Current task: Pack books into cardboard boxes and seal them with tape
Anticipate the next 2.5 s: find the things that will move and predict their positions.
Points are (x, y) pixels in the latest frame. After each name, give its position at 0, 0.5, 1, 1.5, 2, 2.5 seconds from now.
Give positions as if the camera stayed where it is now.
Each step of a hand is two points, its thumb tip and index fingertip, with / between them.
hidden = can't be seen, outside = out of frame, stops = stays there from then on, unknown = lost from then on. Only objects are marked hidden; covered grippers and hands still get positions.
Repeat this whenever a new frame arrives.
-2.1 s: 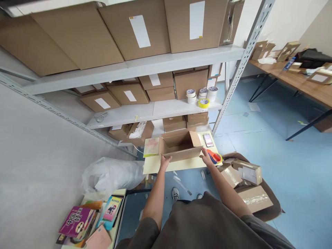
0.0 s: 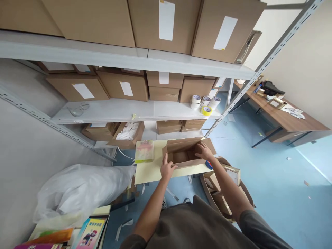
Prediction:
pink and green book: (144, 151) (144, 151) (144, 151) (144, 152) (147, 152) (146, 158)
left hand: (176, 165)/(174, 167) (176, 166)/(174, 168) (177, 169)/(173, 160) (143, 160)/(143, 154) (137, 160)/(138, 157) unknown
right hand: (196, 155)/(197, 145) (187, 146)/(189, 142) (188, 145)/(188, 140) (151, 147)/(153, 140) (149, 157)/(152, 153) (148, 161)/(149, 161)

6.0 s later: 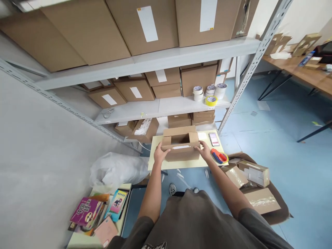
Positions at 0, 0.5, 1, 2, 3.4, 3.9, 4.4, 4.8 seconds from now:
brown cardboard box: (181, 144) (181, 144) (181, 146) (177, 145) (182, 152) (179, 153) stops
orange and blue tape dispenser: (219, 156) (219, 156) (219, 156) (220, 152) (177, 147) (181, 147) (188, 149) (187, 150)
left hand: (169, 150)/(161, 143) (169, 139)/(162, 135) (167, 141)/(163, 137) (165, 140)/(161, 140) (166, 144)/(162, 142) (176, 144)/(178, 145) (185, 145)/(185, 146) (182, 143)/(184, 146)
right hand: (196, 146)/(198, 141) (196, 145)/(201, 139) (195, 145)/(199, 140) (215, 159)/(216, 157) (181, 148)/(187, 149) (186, 149)/(189, 149) (192, 151)/(192, 151) (191, 152)/(191, 151)

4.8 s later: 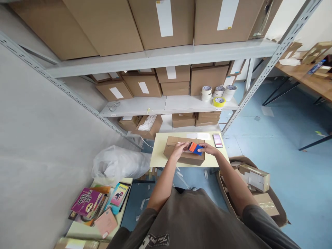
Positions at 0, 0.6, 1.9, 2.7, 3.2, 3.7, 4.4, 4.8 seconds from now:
brown cardboard box: (185, 151) (185, 151) (185, 151) (188, 151) (185, 149) (168, 146) (179, 149) (202, 149)
orange and blue tape dispenser: (196, 148) (191, 145) (187, 145) (208, 147) (223, 149) (172, 139) (175, 139) (216, 144)
left hand: (188, 142)/(189, 145) (183, 141)/(183, 142) (167, 146)/(166, 147) (174, 144)/(172, 146) (170, 143)/(170, 145) (152, 140)/(151, 141) (167, 140)/(167, 141) (189, 140)/(188, 140)
right hand: (198, 151)/(197, 150) (192, 148)/(197, 149) (187, 146)/(192, 145) (206, 149)/(212, 148) (221, 148)/(229, 150) (172, 137)/(181, 140) (173, 140)/(180, 140) (215, 145)/(222, 146)

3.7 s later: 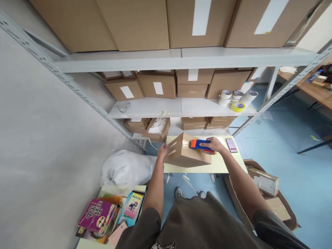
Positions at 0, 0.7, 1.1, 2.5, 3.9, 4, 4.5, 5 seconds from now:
brown cardboard box: (187, 151) (200, 154) (224, 154) (202, 153) (202, 150) (202, 150) (196, 150) (194, 149)
orange and blue tape dispenser: (201, 145) (200, 146) (237, 152) (195, 147) (223, 144) (216, 144) (198, 144) (223, 149)
left hand: (170, 144)/(168, 146) (187, 144)/(186, 146) (211, 145)/(208, 145) (186, 145)/(184, 145) unknown
right hand: (199, 143)/(208, 147) (198, 145)/(204, 145) (243, 152)/(250, 153) (199, 146)/(200, 143) (225, 144)/(234, 147) (215, 143)/(224, 145) (199, 144)/(205, 143) (223, 146)/(228, 145)

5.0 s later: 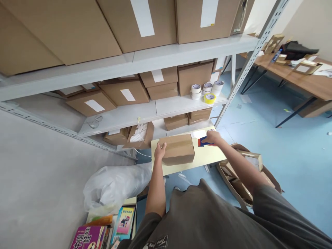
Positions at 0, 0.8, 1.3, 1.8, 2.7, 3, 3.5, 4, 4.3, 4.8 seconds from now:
brown cardboard box: (176, 149) (175, 147) (169, 144) stops
orange and blue tape dispenser: (205, 142) (214, 149) stops
single white label: hidden hidden hidden hidden (190, 134) (190, 134) (189, 135) (196, 131) (191, 131) (193, 131)
folded strip of white labels: (199, 134) (199, 134) (199, 134) (199, 134) (199, 134) (199, 134) (200, 133) (205, 130) (206, 132) (202, 133)
left hand: (165, 143)/(160, 142) (164, 143)/(159, 142) (157, 144)/(151, 142) (165, 156)/(160, 153) (189, 134)/(188, 131) (187, 137)/(186, 133) (188, 134)/(189, 134) (194, 132)/(193, 132) (196, 128)/(193, 129) (190, 129)/(189, 133)
right hand: (201, 141)/(206, 138) (209, 146)/(209, 146) (186, 139)/(183, 139) (182, 156)/(181, 149) (193, 138)/(193, 132) (194, 141)/(191, 136) (193, 135)/(193, 132) (203, 127)/(204, 130) (211, 126)/(212, 129) (196, 127)/(196, 128)

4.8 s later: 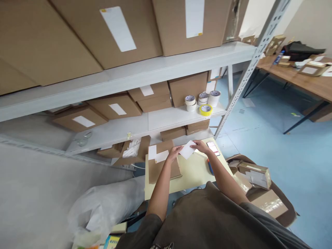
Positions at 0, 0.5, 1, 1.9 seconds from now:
single white label: (187, 149) (147, 158) (146, 163) (162, 157)
left hand: (184, 148)/(184, 151) (150, 166)/(151, 163) (147, 171)/(150, 167) (165, 163)/(165, 161)
right hand: (190, 147)/(192, 147) (159, 166)/(160, 165) (153, 174)/(155, 175) (173, 164)/(174, 166)

